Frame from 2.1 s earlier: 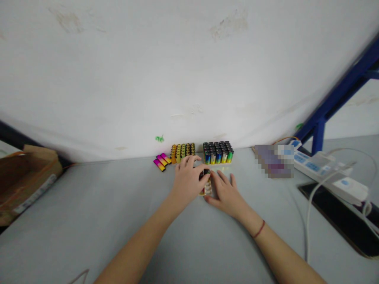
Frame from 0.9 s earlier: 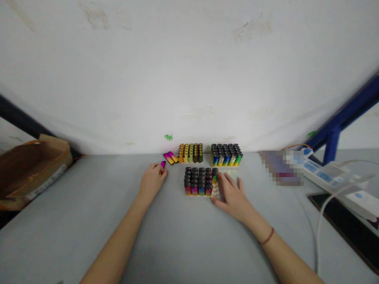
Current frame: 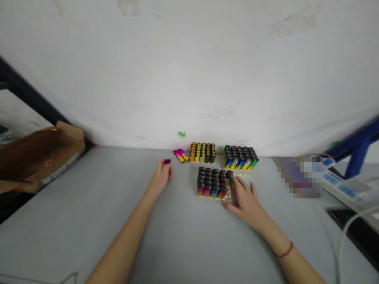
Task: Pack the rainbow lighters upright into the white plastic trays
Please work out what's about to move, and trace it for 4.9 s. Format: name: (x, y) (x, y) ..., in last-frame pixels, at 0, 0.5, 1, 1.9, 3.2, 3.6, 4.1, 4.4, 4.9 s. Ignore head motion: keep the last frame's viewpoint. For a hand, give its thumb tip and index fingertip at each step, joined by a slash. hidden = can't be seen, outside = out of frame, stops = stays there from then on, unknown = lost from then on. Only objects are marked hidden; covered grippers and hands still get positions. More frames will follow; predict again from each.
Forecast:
pink and yellow gradient lighter: (166, 163) (173, 173) (176, 175) (178, 176) (201, 173) (232, 188) (231, 185) (230, 183) (230, 181)
left hand: (170, 163)/(169, 163) (171, 160)/(177, 171) (176, 165)/(179, 177) (177, 166)/(181, 177) (203, 169)/(204, 165) (230, 190)/(232, 186) (232, 186)/(236, 179) (233, 186)/(235, 181) (181, 161)/(183, 156)

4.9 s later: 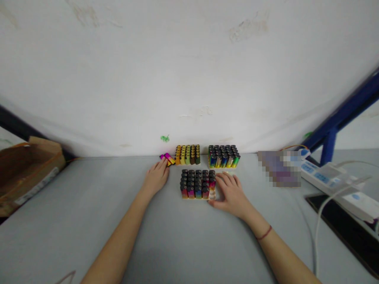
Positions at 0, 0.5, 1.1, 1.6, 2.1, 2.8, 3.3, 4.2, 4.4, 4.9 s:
pink and yellow gradient lighter: (165, 159) (160, 177) (162, 176) (167, 180) (165, 179) (165, 179) (166, 177) (212, 192) stops
left hand: (167, 166)/(170, 161) (161, 180)/(161, 171) (161, 167)/(167, 172) (164, 169)/(169, 186) (160, 168)/(166, 184) (162, 170)/(166, 183) (163, 168)/(168, 174) (214, 193)/(215, 190) (212, 192)/(214, 188) (213, 189)/(213, 185)

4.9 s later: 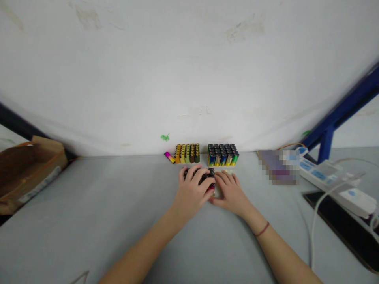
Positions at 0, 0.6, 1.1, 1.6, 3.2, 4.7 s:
pink and yellow gradient lighter: (170, 158) (170, 158) (170, 158) (160, 170) hidden (160, 175)
left hand: (212, 187)/(213, 182) (212, 189)/(214, 182) (166, 160)/(171, 153) (162, 171)/(163, 165) unknown

